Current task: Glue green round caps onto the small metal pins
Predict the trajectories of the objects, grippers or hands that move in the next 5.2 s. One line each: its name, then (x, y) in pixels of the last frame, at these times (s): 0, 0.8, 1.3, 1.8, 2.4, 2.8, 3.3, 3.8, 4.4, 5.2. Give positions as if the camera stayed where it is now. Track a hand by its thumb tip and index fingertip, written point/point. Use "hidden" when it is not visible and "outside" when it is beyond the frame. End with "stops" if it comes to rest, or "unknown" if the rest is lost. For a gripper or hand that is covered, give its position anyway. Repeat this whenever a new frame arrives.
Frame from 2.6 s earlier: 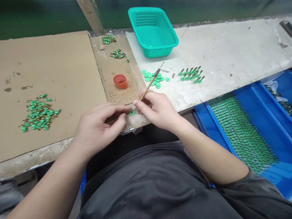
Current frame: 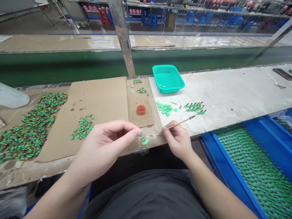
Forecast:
wooden glue applicator stick: (178, 123) (213, 150) (219, 148) (247, 157) (207, 138) (179, 115) (155, 95) (151, 96) (151, 95) (159, 125)
green and gold pin with round cap: (144, 139) (192, 108) (189, 106) (189, 106) hidden hidden hidden hidden hidden hidden
left hand: (143, 131)/(139, 139) (199, 107)/(196, 109) (195, 93)/(188, 96) (183, 108)/(175, 107) (144, 133)/(144, 134) (141, 133)/(142, 130) (139, 143)/(144, 136) (139, 146)/(143, 140) (139, 145)/(144, 142) (136, 151)/(146, 141)
right hand: (162, 127)/(163, 134) (201, 148)/(199, 155) (207, 147)/(204, 151) (242, 159)/(235, 156) (209, 129)/(192, 142) (165, 113)/(161, 114) (139, 102)/(143, 109) (136, 102)/(140, 110) (136, 102)/(141, 111) (143, 127)/(142, 130)

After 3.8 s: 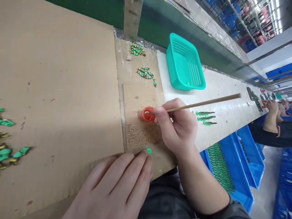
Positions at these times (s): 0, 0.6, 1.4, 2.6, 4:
wooden glue applicator stick: (195, 105) (192, 103) (216, 177) (225, 165) (207, 103)
left hand: (142, 179)/(148, 166) (140, 176)/(147, 167) (136, 186)/(151, 165) (140, 184)/(151, 163) (139, 183)/(150, 164)
right hand: (155, 107)/(156, 121) (153, 106)/(156, 121) (166, 162)/(163, 166) (171, 150)/(169, 154) (162, 109)/(163, 123)

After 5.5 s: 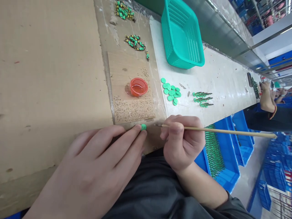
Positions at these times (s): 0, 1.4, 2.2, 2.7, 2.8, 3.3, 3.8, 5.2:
wooden glue applicator stick: (214, 131) (193, 150) (212, 164) (179, 147) (184, 138) (192, 121) (188, 122) (157, 108)
green and gold pin: hidden hidden (148, 176) (131, 139) (138, 127) (139, 128) (140, 130) hidden
right hand: (174, 125)/(168, 129) (170, 134)/(162, 137) unknown

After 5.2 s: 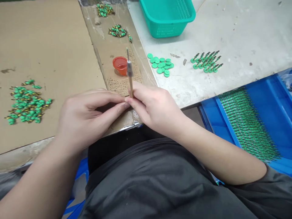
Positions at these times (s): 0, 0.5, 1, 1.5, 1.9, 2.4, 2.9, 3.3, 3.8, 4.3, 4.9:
wooden glue applicator stick: (130, 76) (151, 74) (139, 78) (175, 74) (177, 92) (186, 112) (217, 114) (224, 114) (223, 107) (218, 107) (217, 81)
green round cap: hidden (132, 106) (131, 105) (129, 104) (122, 118) (143, 116) (199, 69) (195, 65) stops
green and gold pin: hidden hidden hidden (127, 102) (117, 112) (137, 106) (198, 64) (194, 59) stops
left hand: (127, 102)/(131, 103) (129, 102)/(130, 102) (128, 102)/(129, 104) (124, 102)/(124, 102) (117, 104)/(105, 113) (160, 100)/(133, 101) (211, 63)/(198, 68) (204, 46)/(191, 51) (170, 68)/(163, 66) (170, 56)/(162, 62) (130, 106)/(132, 105)
right hand: (126, 96)/(128, 104) (131, 97)/(140, 109) (125, 100)/(126, 105) (144, 89)/(151, 100) (153, 102)/(157, 112) (174, 115)/(173, 124) (205, 115)/(202, 123) (215, 115)/(210, 120) (216, 116)/(215, 123) (209, 118)/(210, 109) (244, 53)/(193, 103)

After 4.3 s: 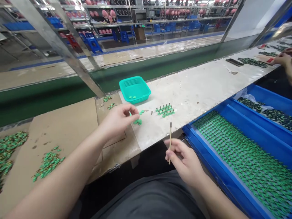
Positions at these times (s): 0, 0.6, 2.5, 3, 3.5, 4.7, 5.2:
wooden glue applicator stick: (170, 142) (137, 139) (108, 111) (110, 111) (111, 112) (120, 147) (120, 144)
left hand: (138, 117)/(136, 120) (114, 154)/(117, 152) (111, 171)/(118, 162) unknown
right hand: (166, 152)/(165, 145) (138, 130)/(135, 149) (100, 124)/(105, 128) (102, 124)/(106, 128) (103, 124)/(106, 129) (109, 152)/(111, 157) (110, 153)/(112, 156)

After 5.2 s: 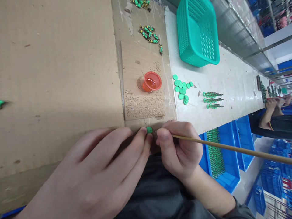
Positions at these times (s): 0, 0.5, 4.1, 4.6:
wooden glue applicator stick: (226, 147) (224, 147) (219, 147) (217, 137)
right hand: (157, 134)/(160, 141) (155, 133)/(159, 140) (155, 131)/(161, 146) (156, 128)/(162, 141)

